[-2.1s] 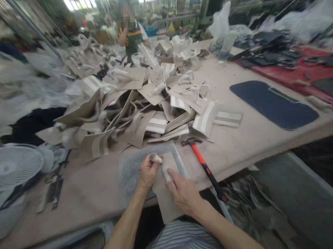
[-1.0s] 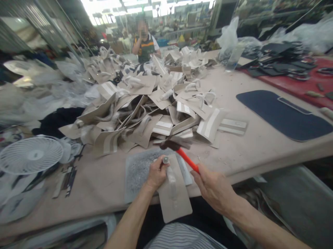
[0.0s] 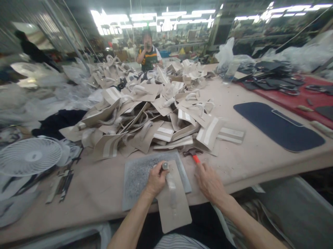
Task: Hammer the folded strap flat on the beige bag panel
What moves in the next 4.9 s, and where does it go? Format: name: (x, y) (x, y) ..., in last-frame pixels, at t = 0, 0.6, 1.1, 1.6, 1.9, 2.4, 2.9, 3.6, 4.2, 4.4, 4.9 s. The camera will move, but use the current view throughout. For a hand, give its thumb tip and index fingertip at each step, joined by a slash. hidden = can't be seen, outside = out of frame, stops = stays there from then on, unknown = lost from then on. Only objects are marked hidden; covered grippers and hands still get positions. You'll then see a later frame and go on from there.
red-handled claw hammer: (200, 166) (206, 174) stops
tape-wrapped metal punch: (165, 167) (154, 169) (145, 171) (145, 171) (145, 171) (139, 170) (139, 165) (137, 158) (164, 164) stops
beige bag panel with strap: (173, 197) (155, 183) hidden hidden hidden hidden hidden hidden hidden hidden hidden
beige bag panel with strap: (175, 144) (175, 144) (175, 144) (177, 138) (184, 146) (169, 200) (171, 199) (179, 200) (173, 195) (175, 196) (175, 196)
right hand: (196, 175)/(195, 169) (170, 161)/(163, 158) (177, 155)/(175, 157) (181, 140)/(184, 142) (183, 157)/(182, 156) (180, 203)/(180, 205) (180, 198)/(170, 192) (183, 199)/(179, 183) (175, 200)/(173, 186) (186, 188)/(185, 178) (202, 176)/(202, 176)

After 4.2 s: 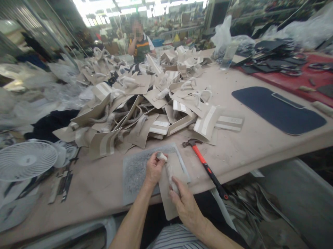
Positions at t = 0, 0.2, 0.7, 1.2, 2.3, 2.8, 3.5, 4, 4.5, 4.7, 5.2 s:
red-handled claw hammer: (204, 165) (204, 165) (206, 166) (198, 164) (206, 165) (206, 165) (204, 162) (200, 157) (237, 126) (193, 167) (203, 162)
left hand: (166, 158)/(164, 154) (165, 158)/(163, 155) (167, 160)/(166, 156) (169, 164)/(170, 159) (166, 158)/(163, 155) (162, 155)/(158, 151) (166, 159)/(165, 155) (168, 163)/(169, 159) stops
right hand: (174, 192)/(171, 178) (184, 179)/(183, 169) (201, 166)/(201, 166) (200, 164)/(204, 170) (174, 189)/(170, 186) (171, 178)/(171, 165) (202, 168)/(204, 163) (198, 162)/(200, 169) (209, 151)/(209, 155) (195, 170)/(197, 175) (187, 174)/(177, 164)

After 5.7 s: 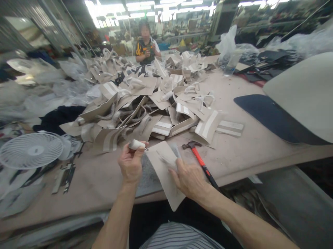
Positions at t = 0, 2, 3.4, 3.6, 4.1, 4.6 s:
tape-wrapped metal punch: (137, 145) hidden (162, 154) (161, 154) (162, 157) (164, 158)
beige bag panel with strap: (183, 126) (180, 128) (171, 187) (170, 184) (169, 184) (171, 186)
right hand: (172, 171)/(176, 169) (188, 128)/(185, 122) (183, 174)/(180, 166) (167, 185)/(168, 170) (167, 183)/(168, 172) (193, 169)/(194, 164)

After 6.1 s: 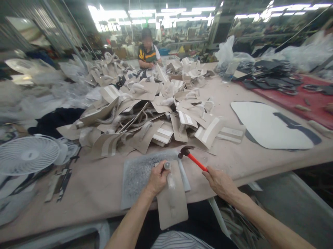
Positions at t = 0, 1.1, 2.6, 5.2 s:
red-handled claw hammer: (203, 168) (206, 170) (193, 172) (199, 163)
tape-wrapped metal punch: (167, 167) (160, 159) (165, 167) (137, 170)
beige bag panel with strap: (208, 131) (208, 131) (208, 131) (208, 157)
left hand: (168, 169)/(170, 164) (165, 161)/(162, 156) (166, 170)/(168, 166) (142, 169)/(139, 166)
right hand: (204, 171)/(206, 174) (170, 188)/(171, 185) (196, 175)/(200, 180) (218, 166)/(212, 169)

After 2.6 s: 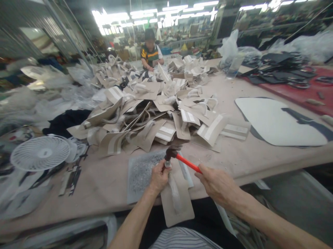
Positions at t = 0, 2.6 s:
red-handled claw hammer: (195, 167) (201, 160)
tape-wrapped metal punch: (168, 164) (141, 167)
beige bag panel with strap: (212, 129) (212, 151)
left hand: (169, 167)/(171, 163) (145, 166)/(143, 163)
right hand: (198, 170)/(201, 175) (220, 162)/(214, 165)

